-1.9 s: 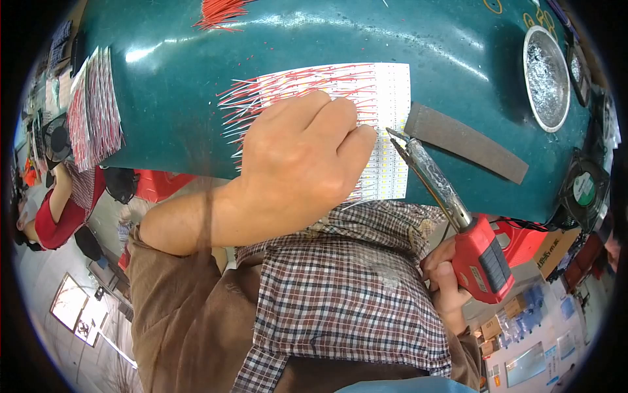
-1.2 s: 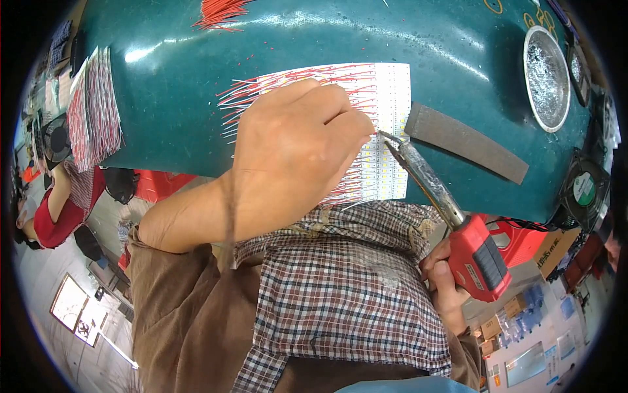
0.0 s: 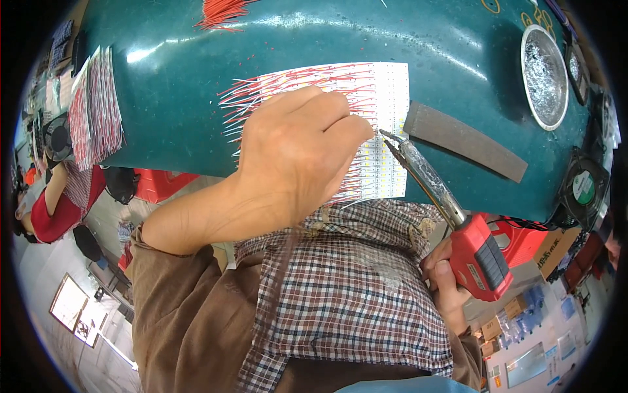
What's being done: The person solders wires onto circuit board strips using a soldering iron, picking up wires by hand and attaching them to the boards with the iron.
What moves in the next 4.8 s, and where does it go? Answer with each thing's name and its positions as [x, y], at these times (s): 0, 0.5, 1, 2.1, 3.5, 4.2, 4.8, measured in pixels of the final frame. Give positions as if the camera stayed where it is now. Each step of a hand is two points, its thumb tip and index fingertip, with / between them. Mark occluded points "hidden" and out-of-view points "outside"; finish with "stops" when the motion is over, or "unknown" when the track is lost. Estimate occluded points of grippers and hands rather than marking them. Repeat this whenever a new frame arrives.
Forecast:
red soldering gun: [468, 233] [474, 236] hidden [473, 241] [487, 238] [532, 209] [481, 207]
small bunch of red wires: hidden hidden hidden hidden [224, 5] [389, 146] [415, 193]

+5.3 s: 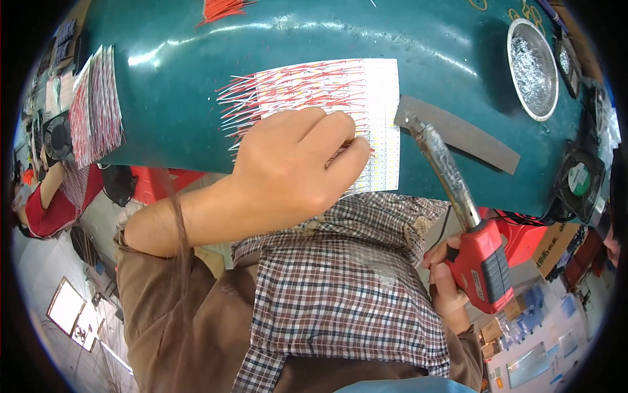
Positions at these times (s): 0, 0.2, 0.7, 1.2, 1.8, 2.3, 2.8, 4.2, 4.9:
red soldering gun: [477, 238] [469, 243] [462, 235] [460, 233] [467, 240] [459, 234] [525, 243] [460, 238] [468, 241]
right hand: [438, 268]/[453, 237] [433, 269]/[445, 243] [430, 258]/[432, 254] [427, 258]/[426, 249] [434, 263]/[437, 249] [427, 259]/[435, 243] [478, 259]/[490, 237] [426, 264]/[427, 250] [434, 265]/[433, 259]

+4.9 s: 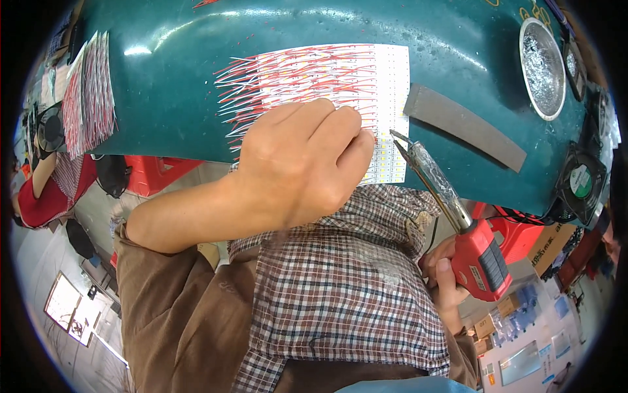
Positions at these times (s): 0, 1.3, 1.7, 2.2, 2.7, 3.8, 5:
red soldering gun: [471, 237] [470, 240] [465, 242] [464, 241] [471, 243] [464, 243] [465, 248]
left hand: [338, 150]/[367, 130] [339, 157]/[368, 136] [340, 162]/[369, 145] [338, 161]/[370, 142] [340, 160]/[368, 142] [339, 166]/[366, 149] [339, 168]/[366, 151]

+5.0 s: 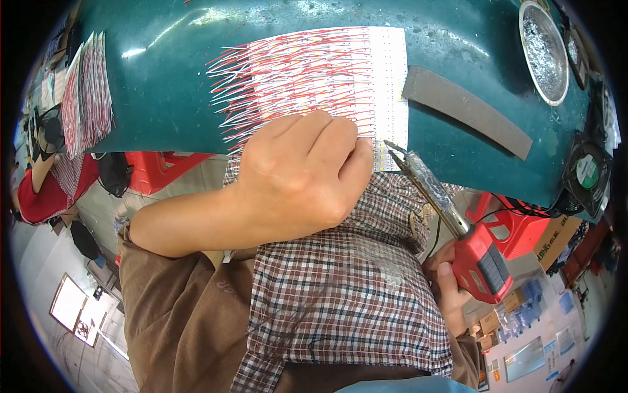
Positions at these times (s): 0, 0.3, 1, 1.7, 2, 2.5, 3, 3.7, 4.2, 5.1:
red soldering gun: [470, 241] [472, 243] [465, 242] [473, 243] [484, 235] [491, 225] [458, 205] [468, 199] [488, 164] [464, 175]
small bunch of red wires: hidden hidden hidden hidden hidden outside outside outside [348, 124] [377, 152]
left hand: [337, 157]/[364, 138] [338, 160]/[366, 140] [336, 169]/[367, 147] [339, 164]/[366, 145] [343, 159]/[359, 146] [221, 3]/outside [212, 9]/[202, 4] outside [334, 106]/[342, 111] [359, 159]/[367, 152]
right hand: [437, 263]/[440, 259] [439, 264]/[441, 263] [434, 269]/[436, 254] [438, 266]/[439, 256] [451, 260]/[453, 256] [459, 250]/[463, 243] [436, 242]/[445, 226] [441, 239]/[456, 220] [442, 215]/[454, 191] [416, 224]/[442, 188]

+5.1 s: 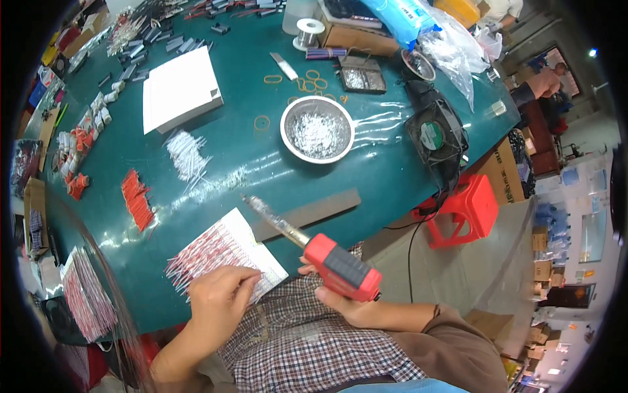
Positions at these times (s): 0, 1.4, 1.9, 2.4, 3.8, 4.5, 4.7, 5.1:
red soldering gun: [316, 249] [380, 278] [376, 281] [382, 276] [383, 277] [386, 280] [381, 280] [391, 274]
left hand: [255, 283]/[255, 277] [256, 292]/[259, 279] [256, 295]/[260, 281] stops
right hand: [313, 294]/[308, 266] [375, 309]/[369, 301] [374, 310]/[367, 300] [376, 308]/[372, 304] [374, 310]/[376, 302] [381, 312]/[375, 302] [379, 311]/[372, 301] [385, 310]/[378, 299]

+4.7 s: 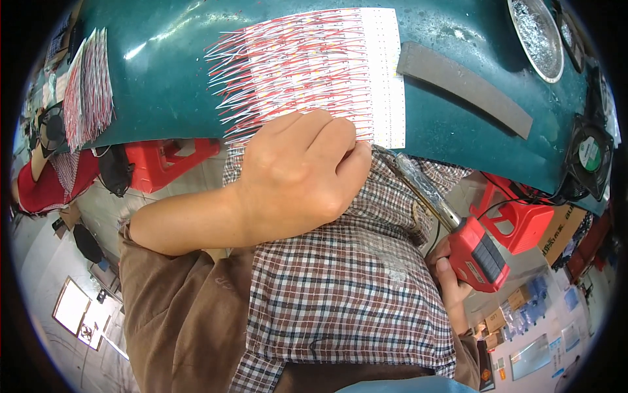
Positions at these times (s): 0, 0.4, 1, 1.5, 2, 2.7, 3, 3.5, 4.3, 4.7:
red soldering gun: [463, 234] [476, 238] [505, 222] [493, 196] [511, 155] [522, 130] [485, 64] [472, 76] [447, 48] [451, 50]
small bunch of red wires: hidden hidden hidden hidden outside outside [397, 89] [396, 133] [399, 115] [406, 115]
left hand: [337, 159]/[362, 144] [342, 157]/[364, 142] [321, 94]/[320, 87] outside outside outside [378, 83]/[381, 72] [378, 140]/[385, 135] [384, 131]/[393, 132] [391, 124]/[396, 134]
right hand: [435, 262]/[437, 246] [439, 266]/[443, 249] [472, 245]/[474, 239] [460, 226]/[470, 213] [483, 198]/[490, 191] [487, 173]/[496, 163] [421, 140]/[462, 103] [407, 148]/[447, 112] [416, 124]/[449, 83] [420, 124]/[454, 79]

